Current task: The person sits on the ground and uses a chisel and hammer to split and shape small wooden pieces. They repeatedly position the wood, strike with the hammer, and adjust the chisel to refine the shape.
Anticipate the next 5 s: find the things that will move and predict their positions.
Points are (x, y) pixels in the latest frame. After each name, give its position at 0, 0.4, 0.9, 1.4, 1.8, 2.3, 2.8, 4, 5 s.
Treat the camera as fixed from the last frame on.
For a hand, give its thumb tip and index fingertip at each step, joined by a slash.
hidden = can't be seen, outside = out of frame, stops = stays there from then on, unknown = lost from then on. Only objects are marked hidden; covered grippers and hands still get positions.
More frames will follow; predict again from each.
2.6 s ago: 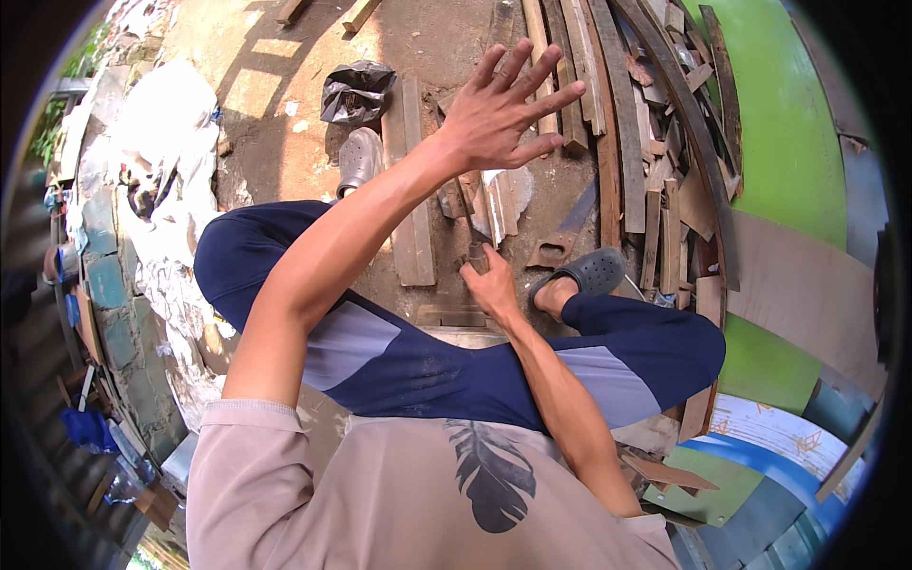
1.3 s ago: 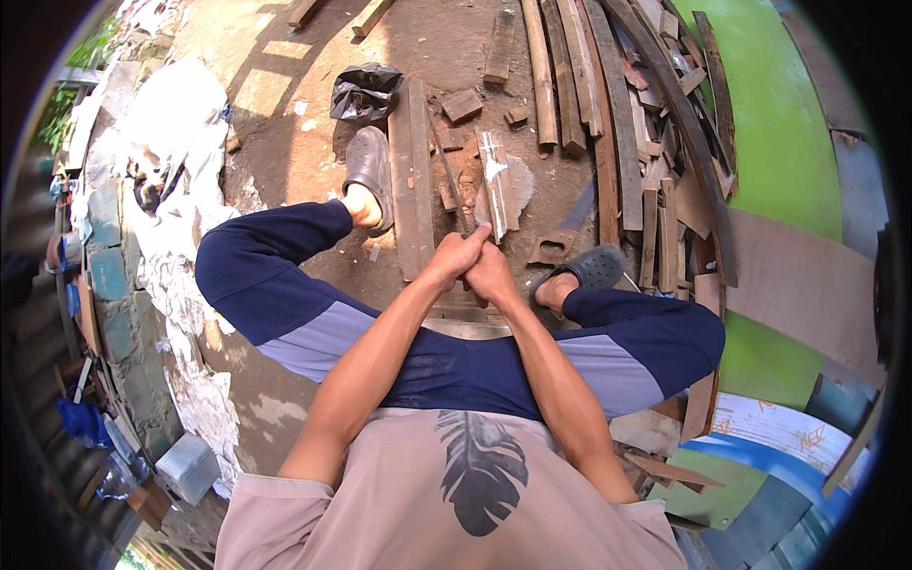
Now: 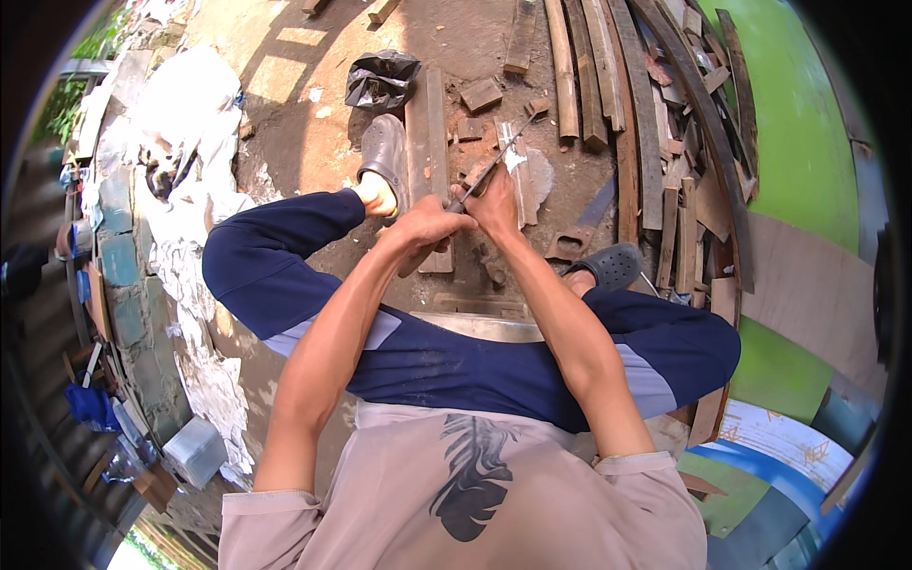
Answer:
machete with wooden handle: (470, 191) (458, 172) (473, 187) (477, 202) (477, 201) (476, 198) (478, 200) (477, 195) (477, 186)
claw hammer with wooden handle: (493, 268) (493, 268) (493, 268) (493, 268) (493, 268) (493, 268) (493, 268) (493, 268) (541, 229)
short brown wooden block: (477, 178) (475, 176) (478, 186) (477, 203) (478, 202) (477, 200) (475, 201) (478, 199) (470, 192)
left hand: (473, 218)/(456, 228) (452, 198)/(425, 202) (441, 214)/(422, 202) (443, 227)/(423, 218) (446, 226)/(424, 217) (445, 226)/(424, 218) (448, 228)/(427, 218) (444, 221)/(422, 212) (424, 210)/(423, 205)
right hand: (453, 190)/(491, 169) (451, 185)/(490, 166) (458, 205)/(492, 180) (463, 218)/(493, 184) (466, 219)/(494, 189) (464, 214)/(489, 193) (460, 216)/(486, 183) (461, 212)/(489, 191) (558, 267)/(572, 254)

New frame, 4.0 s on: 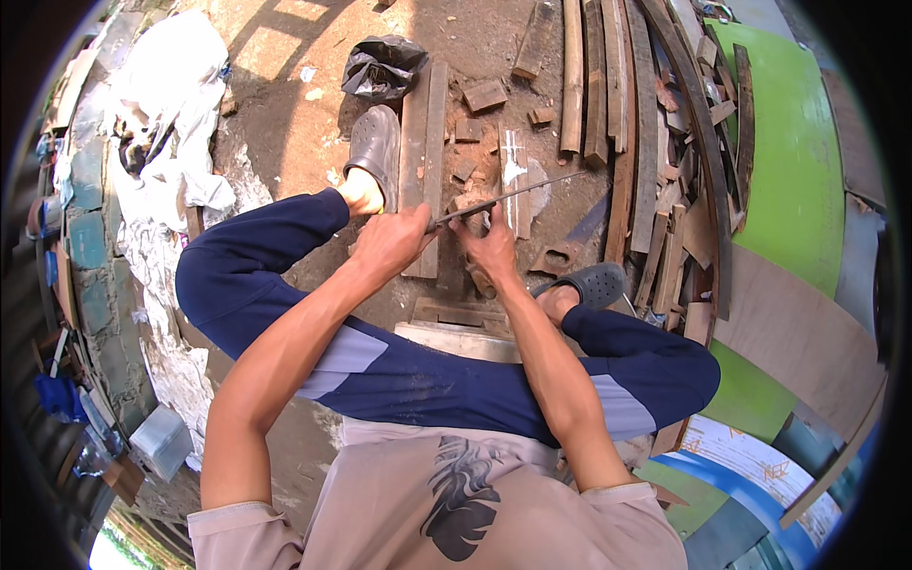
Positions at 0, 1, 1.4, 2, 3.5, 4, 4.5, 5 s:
claw hammer with wooden handle: (479, 279) (545, 257) (536, 236) (523, 235) (513, 246) (517, 244) (569, 228) (540, 229)
left hand: (439, 233)/(416, 221) (418, 219)/(417, 213) stops
right hand: (454, 222)/(484, 201) (557, 296)/(570, 283) (520, 259)/(528, 256) (515, 265)/(526, 262) (500, 267)/(510, 268) (501, 269)/(510, 266) (541, 253)/(549, 255) (525, 253)/(531, 251)

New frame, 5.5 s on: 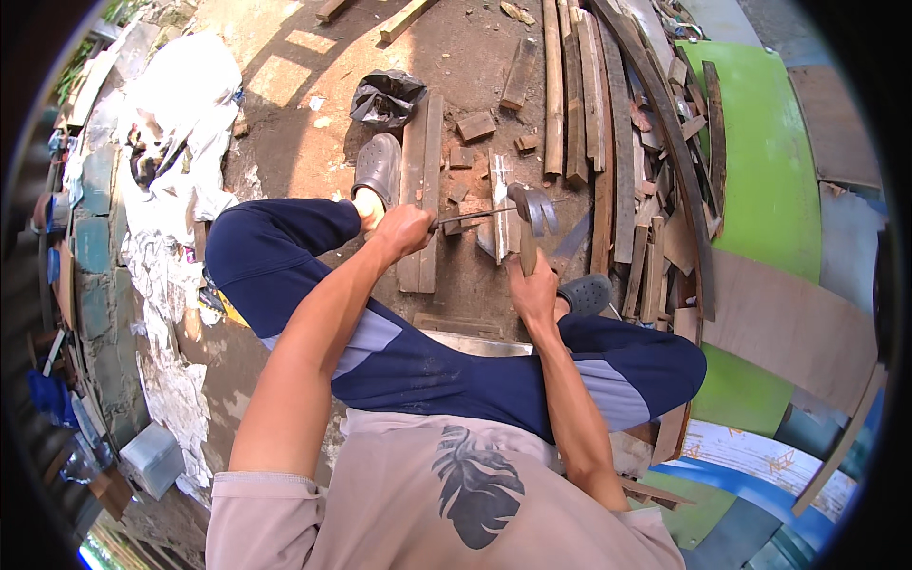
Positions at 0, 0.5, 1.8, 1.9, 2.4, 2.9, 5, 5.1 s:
machete with wooden handle: (463, 217) (472, 216) (479, 173) (480, 165) (474, 162) (497, 187) (519, 180) (520, 178)
claw hammer with wooden handle: (529, 238) (543, 239) (489, 277) (478, 285) (471, 280) (476, 287) stops
short brown wooden block: (463, 218) (463, 218) (471, 194) (473, 188) (469, 178) (478, 198) (477, 219) (479, 217)
left hand: (422, 231)/(420, 227) (425, 226)/(425, 223) (444, 204)/(439, 201) (453, 200)/(448, 197) (476, 189)/(459, 196) (480, 182)/(457, 203) (485, 246)/(478, 200) (487, 245)/(481, 199)
right hand: (516, 256)/(520, 254) (529, 259)/(534, 260) (499, 302)/(504, 306) (492, 309)/(498, 309) (482, 272)/(489, 271) (501, 238)/(486, 236) (490, 239)/(494, 235) (491, 238)/(496, 233)

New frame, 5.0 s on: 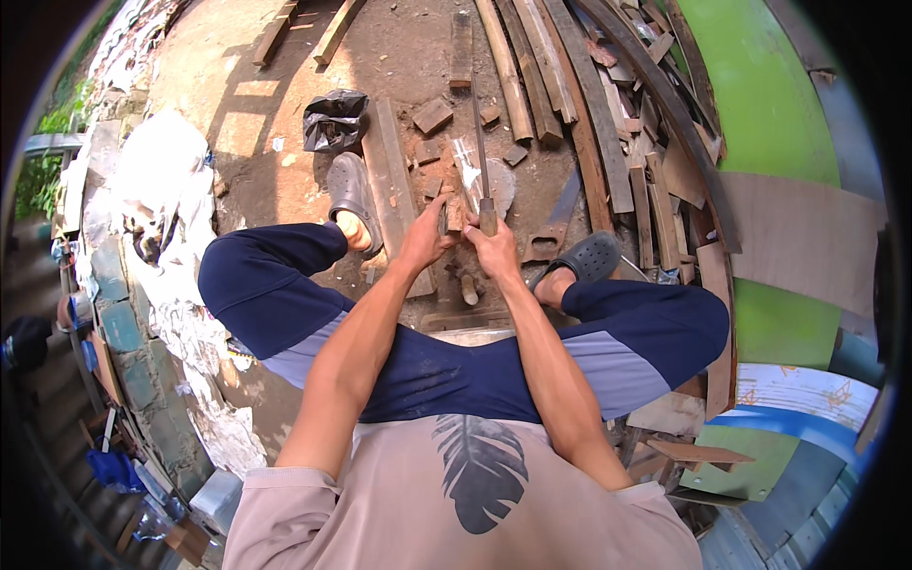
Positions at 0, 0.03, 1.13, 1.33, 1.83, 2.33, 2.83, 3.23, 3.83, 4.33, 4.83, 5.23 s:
machete with wooden handle: (482, 160) (482, 157) (604, 107) (579, 98) (461, 127) (470, 123) (497, 146) (468, 129) (439, 202) (423, 196) (419, 193) (408, 203)
short brown wooden block: (455, 211) (455, 208) (506, 203) (493, 191) (440, 206) (446, 200) (462, 197) (445, 196) (425, 192) (427, 199) (430, 201) (423, 192)
left hand: (466, 236)/(447, 192) (468, 235)/(450, 191) (484, 207)/(503, 170) (486, 218)/(481, 162) (425, 199)/(436, 182) (420, 195)/(433, 185) (454, 186)/(451, 174) (443, 195)/(436, 176) (428, 187)/(421, 178) (416, 196)/(414, 182) (408, 194)/(408, 183) (389, 164)/(399, 174)
right hand: (468, 229)/(474, 222) (468, 227)/(475, 220) (520, 240)/(546, 217) (497, 237)/(527, 209) (446, 223)/(452, 205) (460, 218)/(462, 203) (475, 207)/(478, 201) (459, 210)/(465, 194) (445, 267)/(459, 268) (440, 270)/(454, 268) (437, 268)/(453, 269) (430, 268)/(445, 263)

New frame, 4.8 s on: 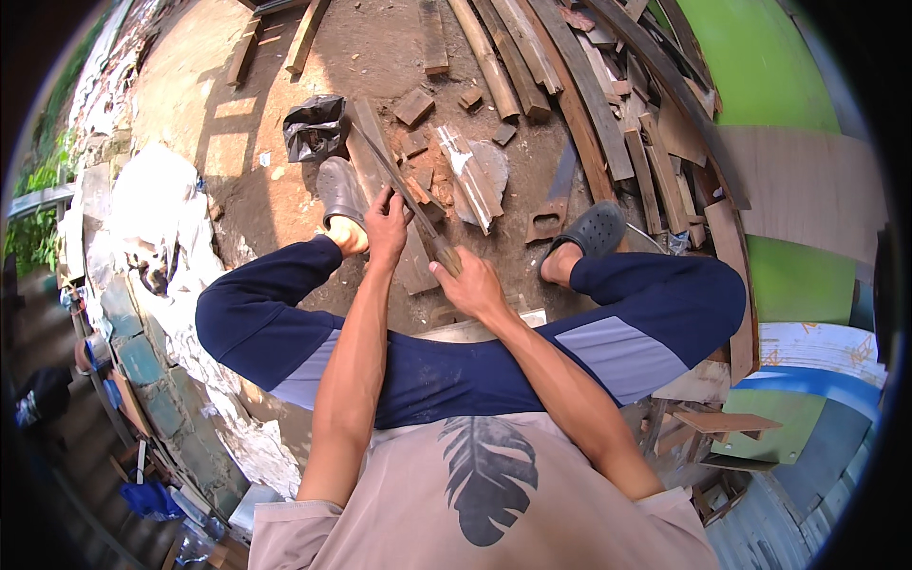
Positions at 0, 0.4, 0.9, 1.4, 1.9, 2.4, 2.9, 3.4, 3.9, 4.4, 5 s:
machete with wooden handle: (405, 191) (394, 203) (399, 201) (425, 199) (425, 201) (426, 189) (429, 187) (426, 199) (422, 215) (429, 207) (427, 196)
left hand: (395, 193)/(394, 182) (372, 165)/(383, 174) (367, 156)/(374, 154) (405, 188)/(393, 176) (409, 186)/(401, 179) (416, 183)/(405, 177) (417, 184)/(408, 177) (385, 148)/(349, 159) (448, 236)/(455, 253) (450, 242)/(451, 256) (420, 235)/(400, 235)
right hand: (434, 265)/(451, 263) (426, 267)/(442, 259) (427, 264)/(443, 250) (441, 254)/(455, 250) (441, 258)/(456, 253) (445, 254)/(459, 251) (446, 256)/(461, 255) (444, 261)/(457, 261) (475, 271)/(483, 263) (429, 214)/(414, 160) (417, 207)/(445, 173)

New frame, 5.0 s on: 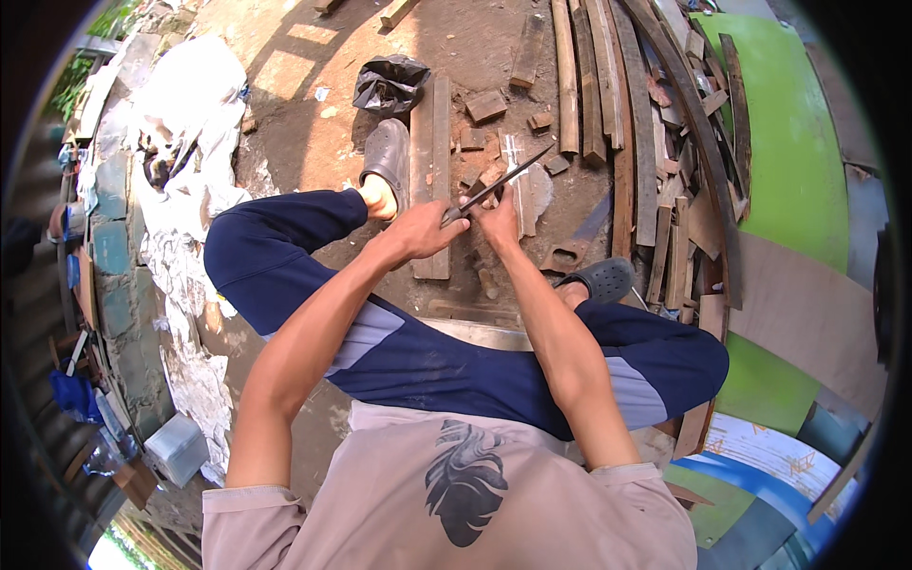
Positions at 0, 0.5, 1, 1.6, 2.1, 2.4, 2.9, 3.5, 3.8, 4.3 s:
machete with wooden handle: (484, 192) (470, 176) (470, 177) (482, 183) (601, 179) (632, 211) (602, 204) (593, 208) (596, 207) (591, 222)
short brown wooden block: (486, 185) (475, 185) (475, 184) (489, 190) (614, 220) (651, 251) (633, 233) (631, 234) (611, 224) (604, 224)
left hand: (465, 225)/(442, 218) (448, 209)/(430, 204) (450, 211)/(431, 204) (453, 216)/(434, 211) (559, 206)/(520, 189) (588, 224)/(562, 201) (560, 209)/(543, 193) (543, 202)/(534, 192) (542, 201)/(534, 193) (540, 213)/(533, 205)
right hand: (463, 199)/(498, 179) (466, 194)/(502, 173) (467, 192)/(503, 173) (474, 197)/(511, 180) (572, 191)/(610, 185) (607, 216)/(635, 221) (580, 210)/(606, 218) (565, 215)/(597, 220) (553, 228)/(571, 247) (477, 281)/(477, 289)

